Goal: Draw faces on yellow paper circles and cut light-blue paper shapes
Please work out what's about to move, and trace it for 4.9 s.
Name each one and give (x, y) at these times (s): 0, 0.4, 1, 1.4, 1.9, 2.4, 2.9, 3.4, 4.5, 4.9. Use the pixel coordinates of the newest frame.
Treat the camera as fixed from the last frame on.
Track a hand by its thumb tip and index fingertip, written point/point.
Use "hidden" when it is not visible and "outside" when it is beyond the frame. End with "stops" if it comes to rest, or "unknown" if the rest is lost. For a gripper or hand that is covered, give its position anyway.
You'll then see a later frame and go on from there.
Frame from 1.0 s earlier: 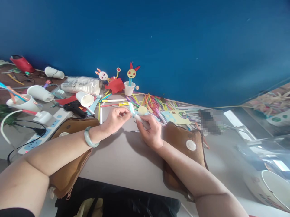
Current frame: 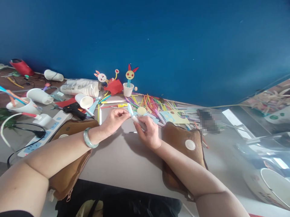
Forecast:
light-blue paper strip: (130, 110) (127, 106) (127, 106) (127, 106) (126, 106) (126, 105) (124, 102) (131, 109) (129, 107) (130, 109)
white glue stick: (136, 121) (122, 138) (127, 146) stops
yellow paper circle with a face: (141, 111) (141, 111) (140, 111) (139, 121) (138, 139) (135, 171) (138, 109) (140, 110) (135, 120) (133, 123)
left hand: (132, 114)/(130, 118) (128, 109)/(127, 114) (128, 109)/(126, 113) (128, 109)/(126, 114) (127, 109)/(125, 113) (126, 108)/(125, 112) (125, 105)/(124, 110) (132, 113)/(129, 115) (129, 110)/(129, 113) (131, 112)/(130, 117)
right hand: (136, 123)/(137, 121) (123, 140)/(122, 138) (142, 110)/(144, 109) (146, 133)/(144, 132) (147, 113)/(145, 114) (140, 171)/(133, 161) (142, 115)/(138, 107) (143, 119)/(141, 106) (136, 119)/(140, 120) (134, 121)/(138, 123)

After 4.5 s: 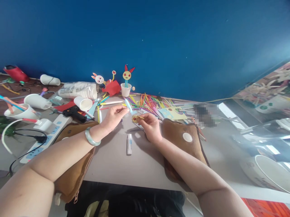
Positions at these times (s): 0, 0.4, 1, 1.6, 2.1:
left hand: (129, 109)/(129, 113) (131, 112)/(130, 116) (130, 112)/(129, 117) (130, 114)/(128, 119) (131, 115)/(129, 120)

